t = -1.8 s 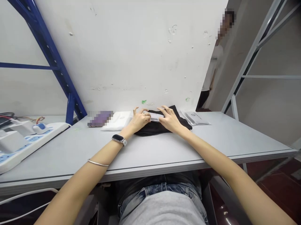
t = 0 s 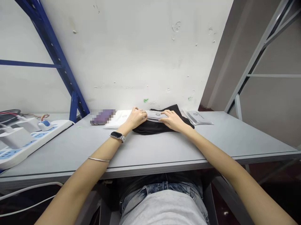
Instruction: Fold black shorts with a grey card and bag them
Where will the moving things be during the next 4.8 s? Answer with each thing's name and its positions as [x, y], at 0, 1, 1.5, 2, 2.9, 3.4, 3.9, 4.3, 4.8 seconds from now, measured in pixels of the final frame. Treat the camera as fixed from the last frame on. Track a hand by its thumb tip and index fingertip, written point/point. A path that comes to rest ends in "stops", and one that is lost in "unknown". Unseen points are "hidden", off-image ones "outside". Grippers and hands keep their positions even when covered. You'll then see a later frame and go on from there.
black shorts: [159, 126] [165, 124] [167, 117] [162, 117] [161, 118] [167, 118] [160, 117] [159, 108] [162, 119]
translucent grey bag with logo: [155, 116] [153, 116] [135, 117] [119, 117] stops
right hand: [164, 121]/[160, 121] [167, 113]/[161, 113] [181, 112]/[172, 109] [171, 114]/[163, 111] [174, 116]/[170, 113] [178, 114]/[174, 113] [184, 113]/[182, 113] [182, 97]/[185, 98] [192, 115]/[189, 115]

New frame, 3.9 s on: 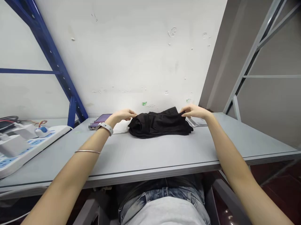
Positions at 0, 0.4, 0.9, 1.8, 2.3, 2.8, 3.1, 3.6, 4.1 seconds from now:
black shorts: [159, 121] [158, 112] [160, 122] stops
translucent grey bag with logo: [197, 121] [197, 121] [197, 121] [197, 121] [198, 120] [186, 111] [173, 100] [177, 108] [174, 101]
right hand: [182, 116]/[181, 116] [180, 100]/[183, 100] [191, 118]/[188, 118] [164, 124]/[164, 119] [188, 121]/[191, 119] unknown

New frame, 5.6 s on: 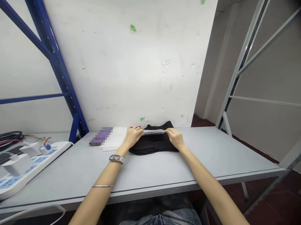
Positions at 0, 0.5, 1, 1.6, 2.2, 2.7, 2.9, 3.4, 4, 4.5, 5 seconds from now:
black shorts: [153, 141] [153, 141] [153, 141] [153, 141] [153, 141] [158, 137] [158, 136] [157, 137] [156, 138] [156, 138] [154, 136]
translucent grey bag with logo: [153, 131] [152, 134] [149, 137] [149, 138] [142, 144] [121, 140] [115, 139] [109, 145] stops
left hand: [144, 133]/[143, 135] [140, 134]/[138, 137] [143, 141]/[143, 139] [146, 135]/[145, 139] [143, 135]/[139, 140] unknown
right hand: [168, 131]/[164, 133] [170, 132]/[168, 134] [161, 140]/[159, 142] [158, 137]/[156, 138] [158, 136]/[152, 137] [169, 135]/[162, 132] [168, 134]/[163, 131] [168, 133]/[166, 131] [162, 132]/[159, 132] [173, 136]/[168, 135] [166, 136]/[165, 133]

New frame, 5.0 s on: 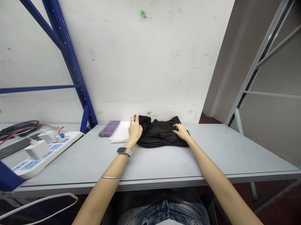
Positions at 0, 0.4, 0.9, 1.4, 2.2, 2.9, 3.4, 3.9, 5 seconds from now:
black shorts: [161, 130] [160, 129] [162, 110] [164, 132] [163, 131] stops
left hand: [139, 126]/[141, 113] [136, 121]/[135, 120] [136, 101]/[137, 101] [136, 132]/[138, 134] [157, 135]/[156, 129] [157, 134]/[157, 128] [160, 133]/[161, 127] [163, 136]/[163, 131] unknown
right hand: [173, 131]/[172, 127] [175, 128]/[175, 127] [186, 99]/[185, 97] [193, 138]/[190, 136] [168, 132]/[169, 128] [168, 131]/[169, 128] [162, 133]/[161, 127] [160, 135]/[161, 125] [185, 129]/[181, 129]

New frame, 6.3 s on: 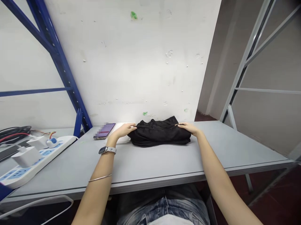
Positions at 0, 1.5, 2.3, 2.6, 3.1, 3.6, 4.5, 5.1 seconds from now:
left hand: [137, 128]/[133, 131] [164, 118]/[163, 115] [156, 131]/[153, 125] [149, 129]/[148, 124] [151, 121]/[151, 115] [165, 125]/[167, 124] [133, 127]/[133, 129] [131, 128]/[132, 129]
right hand: [178, 126]/[175, 127] [172, 118]/[172, 114] [166, 127]/[164, 122] [154, 134]/[153, 129] [173, 118]/[173, 115] [173, 117]/[172, 114] [151, 133]/[153, 124] [151, 140]/[152, 128]

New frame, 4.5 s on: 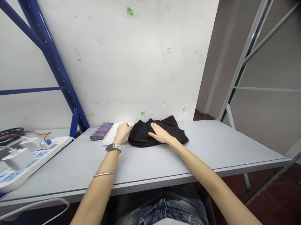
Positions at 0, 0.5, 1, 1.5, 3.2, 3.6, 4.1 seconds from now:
translucent grey bag with logo: [117, 131] [117, 131] [135, 130] [135, 130] [147, 126] stops
left hand: [131, 127]/[131, 129] [129, 127]/[129, 129] [146, 130]/[148, 133] [146, 127]/[148, 130] [153, 129]/[156, 130] [154, 130]/[156, 131] [151, 128]/[151, 130]
right hand: [149, 133]/[151, 124] [149, 140]/[150, 128] [152, 131]/[151, 124] [152, 139]/[144, 135] [151, 134]/[148, 131] [151, 135]/[147, 133] [148, 132]/[145, 130]

